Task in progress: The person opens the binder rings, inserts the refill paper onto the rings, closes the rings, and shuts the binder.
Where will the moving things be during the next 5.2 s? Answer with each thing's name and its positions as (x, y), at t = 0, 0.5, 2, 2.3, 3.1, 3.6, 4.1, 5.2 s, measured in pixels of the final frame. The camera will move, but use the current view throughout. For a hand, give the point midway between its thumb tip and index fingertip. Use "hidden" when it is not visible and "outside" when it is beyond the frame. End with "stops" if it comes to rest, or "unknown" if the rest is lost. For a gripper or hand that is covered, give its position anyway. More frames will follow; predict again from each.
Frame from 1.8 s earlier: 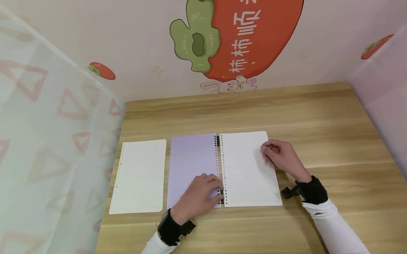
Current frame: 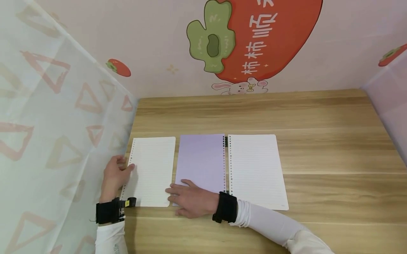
white punched refill sheet: (149, 171) (148, 171) (149, 172) (151, 170) (201, 165) (228, 168) (250, 171) (260, 169)
left hand: (123, 161) (124, 164) (126, 164) (131, 162) (179, 158) (200, 165) (220, 169) (232, 158)
right hand: (168, 209) (169, 209) (175, 181) (184, 168) (220, 160) (247, 163) (269, 167) (278, 164)

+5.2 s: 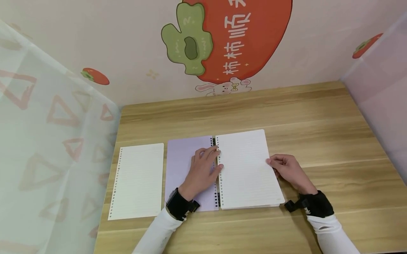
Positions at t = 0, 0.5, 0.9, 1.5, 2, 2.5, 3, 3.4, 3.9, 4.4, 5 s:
left hand: (218, 159) (220, 158) (219, 160) (221, 193) (223, 203) (223, 204) (185, 176) (140, 173) (121, 180) (116, 177) (111, 177)
right hand: (264, 162) (263, 163) (263, 163) (263, 164) (265, 164) (267, 156) (228, 161) (193, 176) (159, 212) (158, 226) (157, 225)

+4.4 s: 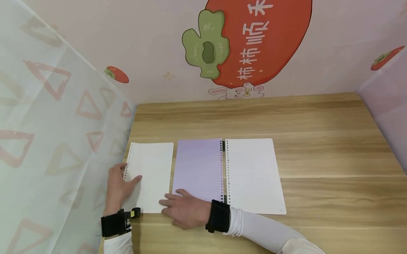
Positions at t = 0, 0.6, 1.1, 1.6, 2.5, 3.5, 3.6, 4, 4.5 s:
white punched refill sheet: (148, 177) (147, 177) (146, 176) (162, 175) (205, 173) (239, 175) (242, 175) (252, 174) (255, 173)
left hand: (128, 171) (123, 171) (122, 170) (138, 167) (175, 169) (207, 168) (210, 168) (219, 167) (224, 159)
right hand: (165, 222) (164, 221) (164, 196) (183, 167) (221, 165) (257, 168) (260, 169) (267, 168) (272, 168)

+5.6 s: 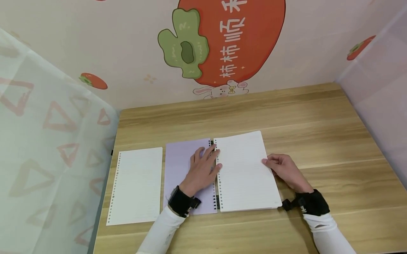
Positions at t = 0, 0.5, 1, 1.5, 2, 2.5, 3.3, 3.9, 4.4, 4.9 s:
white punched refill sheet: (244, 171) (244, 170) (242, 171) (242, 170) (240, 178) stops
left hand: (217, 158) (217, 165) (221, 192) (223, 206) (223, 207) (198, 187) (123, 176) (113, 179) (112, 182) (113, 183)
right hand: (261, 163) (261, 165) (260, 165) (262, 165) (264, 160) (222, 162) (163, 204) (156, 224) (158, 224) (157, 218)

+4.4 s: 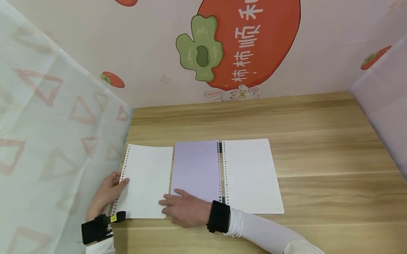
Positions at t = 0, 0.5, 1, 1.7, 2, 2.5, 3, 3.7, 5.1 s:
white punched refill sheet: (145, 181) (143, 180) (150, 174) (176, 170) (185, 172) (207, 174) (231, 177) (250, 175) (252, 175)
left hand: (123, 177) (123, 178) (130, 173) (156, 168) (165, 169) (180, 171) (202, 173) (217, 167) (225, 159)
right hand: (165, 220) (164, 214) (177, 184) (196, 164) (203, 168) (226, 166) (250, 170) (268, 169) (270, 169)

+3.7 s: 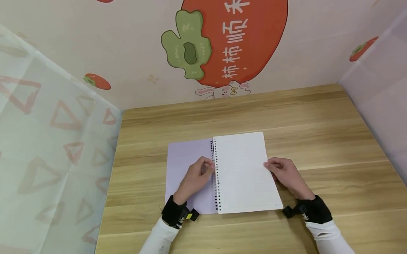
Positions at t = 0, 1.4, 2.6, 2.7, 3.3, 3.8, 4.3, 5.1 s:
left hand: (211, 167) (218, 158) (221, 185) (223, 192) (225, 208) (225, 206) (208, 158) (208, 142)
right hand: (262, 166) (264, 166) (264, 166) (264, 166) (265, 165) (265, 159) (239, 143) (215, 140)

